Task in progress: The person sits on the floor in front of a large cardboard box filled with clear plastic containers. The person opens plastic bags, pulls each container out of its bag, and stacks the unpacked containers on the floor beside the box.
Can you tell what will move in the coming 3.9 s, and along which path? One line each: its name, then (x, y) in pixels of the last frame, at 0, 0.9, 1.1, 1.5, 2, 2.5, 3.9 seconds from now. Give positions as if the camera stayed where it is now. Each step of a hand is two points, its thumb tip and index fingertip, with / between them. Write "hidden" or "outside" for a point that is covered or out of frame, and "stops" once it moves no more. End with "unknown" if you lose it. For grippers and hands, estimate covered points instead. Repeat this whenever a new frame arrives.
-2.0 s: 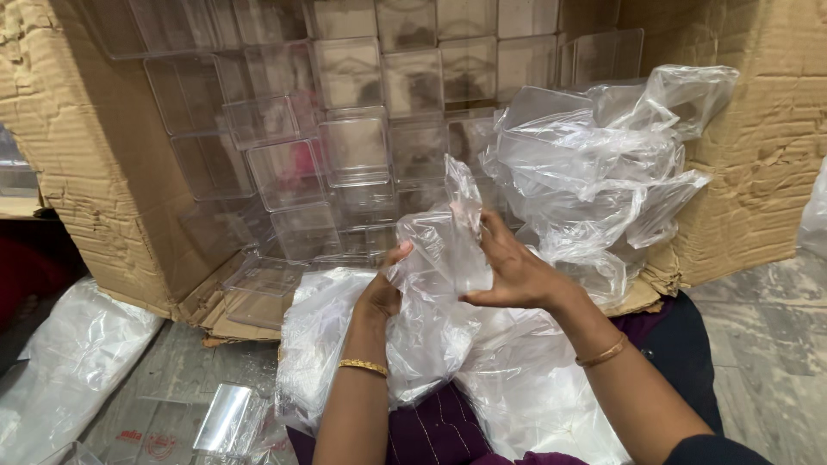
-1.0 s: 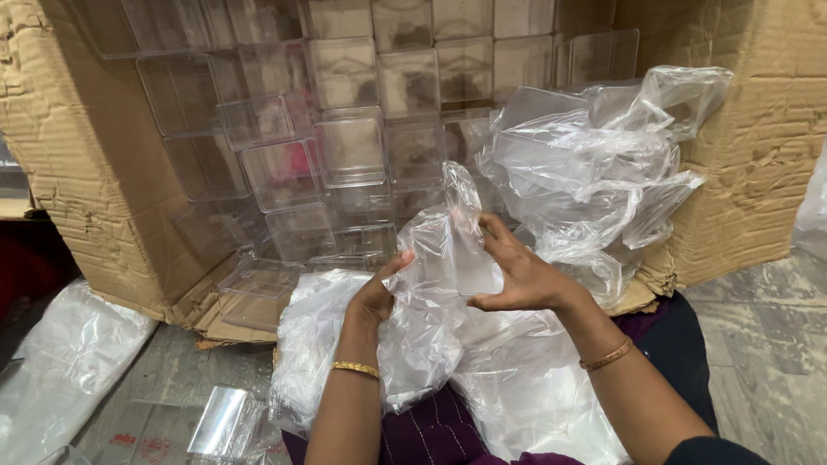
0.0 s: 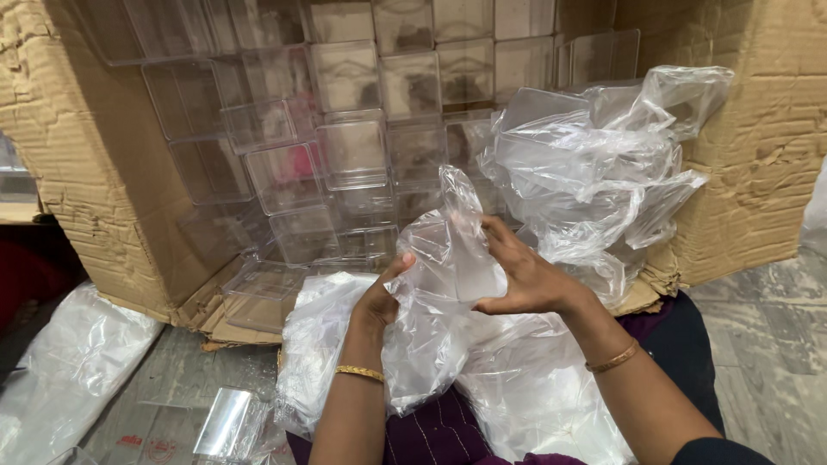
bundle of thin plastic bags: (323, 346) (322, 346) (322, 347) (320, 348) (319, 348) (318, 342) (474, 229)
bunch of bagged clear containers: (592, 174) (592, 174) (592, 174) (592, 174) (592, 174) (592, 174) (588, 152)
left hand: (409, 257)/(427, 250) (409, 257)/(423, 250) (409, 257)/(414, 251) (410, 260)/(420, 249) (404, 252)/(412, 248) (430, 262)/(430, 216) (605, 196)/(631, 120)
right hand: (478, 310)/(462, 223) (475, 309)/(464, 222) (479, 309)/(472, 221) (480, 311)/(477, 220) (468, 315)/(472, 221) (489, 226)/(475, 222) (622, 160)/(636, 147)

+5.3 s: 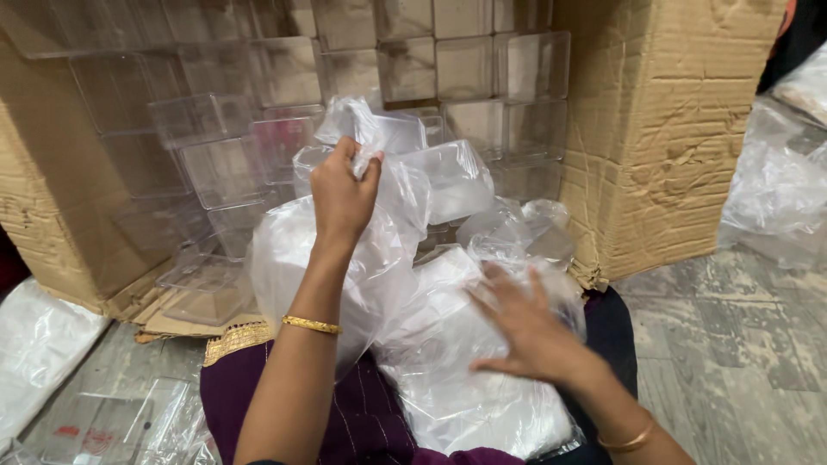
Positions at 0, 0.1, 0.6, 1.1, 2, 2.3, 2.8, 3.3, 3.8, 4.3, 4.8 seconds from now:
bundle of thin plastic bags: (304, 278) (300, 280) (293, 273) (295, 272) (378, 258) (377, 263) (357, 276) (294, 278) (304, 286) (357, 259) (387, 250)
bunch of bagged clear containers: (401, 181) (404, 187) (396, 198) (402, 198) (459, 244) (468, 238) (473, 245) (501, 215) (503, 220) (470, 231) (468, 217)
clear container in a plastic bag: (530, 265) (530, 265) (534, 324) (546, 293) (582, 258) (571, 258) hidden hidden hidden hidden hidden
left hand: (379, 155)/(359, 161) (381, 157)/(361, 163) (376, 163)/(356, 169) (385, 159)/(367, 165) (487, 198)/(481, 179) (512, 209)/(511, 195) (435, 239)/(442, 219) (397, 243)/(410, 218) (397, 231)/(390, 213) (465, 199)/(456, 187) (503, 231)/(516, 209)
right hand: (475, 356)/(466, 299) (477, 350)/(464, 316) (502, 288)/(506, 260) (548, 227)/(551, 213) (492, 227)/(499, 153) (499, 221)/(484, 184) (504, 209)/(503, 211) (536, 188)/(536, 190) (541, 191)/(543, 197) (483, 220)/(482, 210) (495, 222)/(488, 213)

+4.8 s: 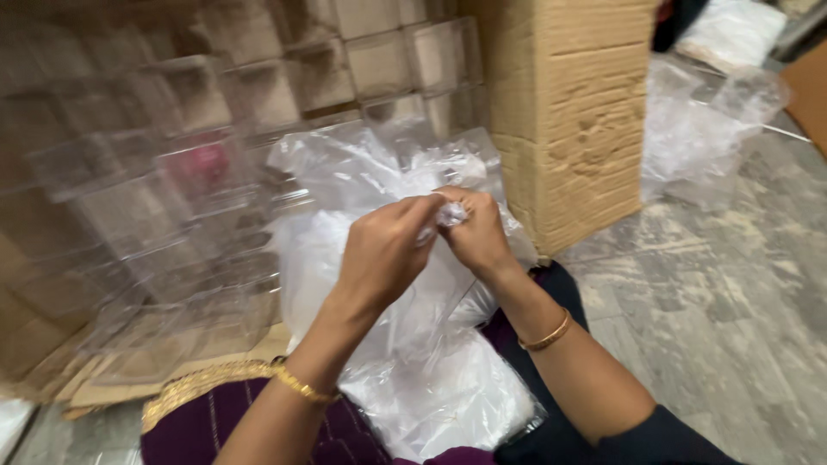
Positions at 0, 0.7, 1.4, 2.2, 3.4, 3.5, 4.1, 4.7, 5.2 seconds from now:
bundle of thin plastic bags: (320, 265) (535, 253) (503, 193) (505, 189) (381, 268) (381, 268) (384, 265) (212, 209) (330, 320)
flat pack of plastic bags: (439, 387) (439, 387) (439, 387) (439, 387) (427, 342) (428, 340) (427, 345) (428, 349) (441, 362)
bunch of bagged clear containers: (407, 213) (720, 250) (660, 149) (666, 138) (685, 168) stops
left hand: (436, 224)/(443, 199) (568, 132)/(574, 121) (603, 166)/(603, 160) (609, 157)/(606, 158) (341, 255)/(335, 241) (341, 254)/(335, 242) (341, 253)/(332, 239) (93, 120)/(78, 91) (367, 212)/(376, 211)
right hand: (432, 215)/(424, 207) outside (691, 137)/(699, 138) (640, 122)/(671, 108) (399, 251)/(397, 243) (399, 250)/(397, 242) (414, 224)/(416, 217) (415, 259)/(422, 244) (418, 259)/(423, 249)

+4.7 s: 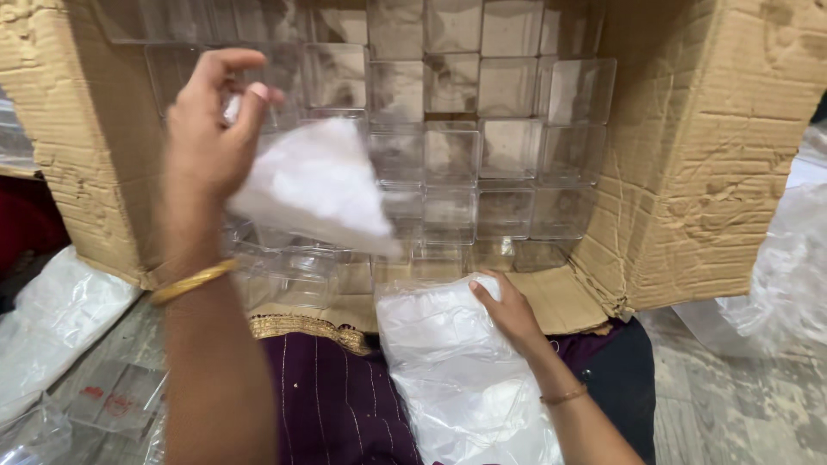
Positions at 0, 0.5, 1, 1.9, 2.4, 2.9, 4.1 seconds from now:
bundle of thin plastic bags: (320, 183) (376, 316) (357, 320) (368, 325) (360, 322) (424, 296) (441, 266)
flat pack of plastic bags: (465, 375) (475, 391) (476, 381) stops
left hand: (259, 86)/(255, 61) (439, 225)/(446, 226) (440, 259)/(444, 260) (432, 263)/(440, 264) (426, 266)/(422, 260) (426, 191)/(428, 193) (423, 145)/(422, 149)
right hand: (474, 283)/(482, 270) (476, 284)/(482, 275) (482, 279)/(480, 277) (512, 321)/(495, 307) (494, 306)/(492, 305) (478, 292)/(481, 294) (457, 183)/(456, 181)

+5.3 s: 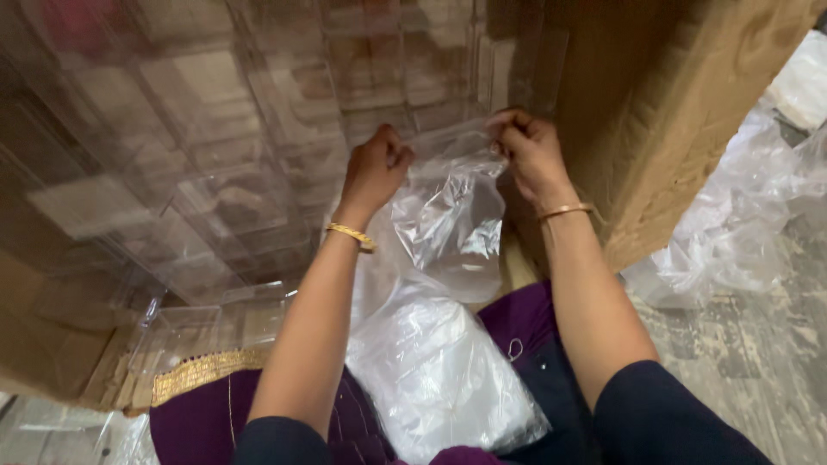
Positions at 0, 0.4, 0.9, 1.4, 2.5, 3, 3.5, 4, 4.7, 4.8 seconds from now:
bundle of thin plastic bags: (381, 265) (369, 238) (409, 257) (411, 290) (434, 308) (389, 219) (402, 233) (414, 238) (444, 233) (453, 230)
clear plastic container: (442, 149) (445, 153) (490, 199) (460, 184) (494, 265) (484, 249) stops
thin clear plastic bag: (450, 213) (447, 211) (499, 253) (467, 245) (488, 264) (486, 239) (493, 243) stops
thin clear plastic bag: hidden hidden hidden hidden hidden hidden hidden (433, 218) (462, 200) (471, 200)
left hand: (410, 149)/(396, 145) (408, 150)/(413, 124) (475, 162)/(478, 152) (420, 167)/(403, 155) (479, 171)/(467, 161) (313, 93)/(334, 94) (326, 117)/(356, 106) (377, 200)/(375, 147) (442, 136)/(436, 149) (450, 127)/(438, 140)
right hand: (499, 133)/(494, 124) (493, 156)/(485, 128) (523, 164)/(501, 165) (530, 163)/(505, 145) (466, 246)/(444, 241) (496, 216)/(514, 208) (390, 208)/(402, 199) (441, 196)/(438, 188) (507, 125)/(499, 116) (522, 121)/(515, 114)

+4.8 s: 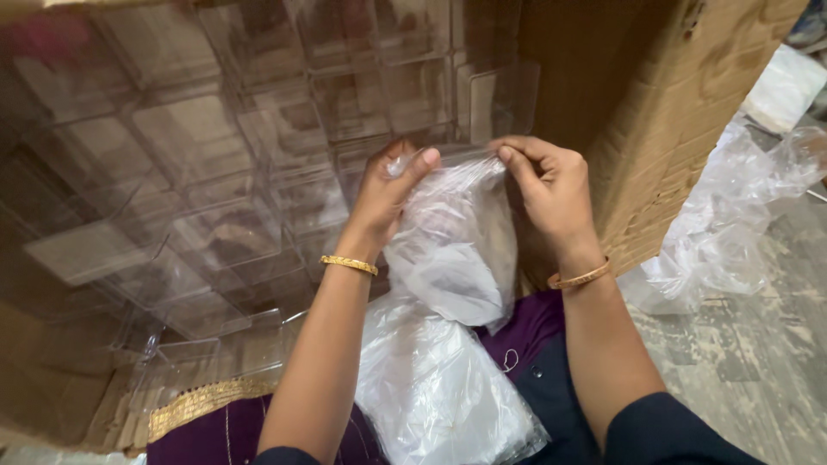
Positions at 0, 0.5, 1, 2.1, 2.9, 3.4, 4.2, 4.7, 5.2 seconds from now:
bundle of thin plastic bags: (443, 256) (447, 239) (442, 223) (388, 313) (372, 270) (389, 281) (394, 317) (326, 250) (373, 252)
clear plastic container: hidden (494, 97) (489, 99) (460, 225) (470, 257) (465, 248) (465, 248) (465, 248) hidden
thin clear plastic bag: (459, 226) (495, 201) (491, 173) (471, 280) (477, 242) (474, 235) (474, 235) (474, 235) hidden
clear plastic container: hidden hidden hidden hidden (365, 180) (365, 180) (365, 180) (372, 173) (429, 204)
thin clear plastic bag: hidden hidden hidden hidden hidden (404, 247) (399, 284) (394, 219) (455, 254)
left hand: (435, 156)/(424, 169) (443, 124)/(438, 135) (450, 89)/(450, 85) (395, 140)/(389, 178) (358, 154)/(384, 180) (375, 199)/(382, 191) (341, 231)/(339, 246) (342, 191)/(348, 161) (393, 169)/(398, 172)
right hand: (503, 149)/(496, 142) (596, 128)/(581, 126) (533, 88)/(530, 84) (511, 156)/(467, 157) (486, 203)/(500, 184) (421, 208)/(419, 200) (479, 232)/(478, 250) (418, 162)/(399, 143) (457, 165)/(426, 162)

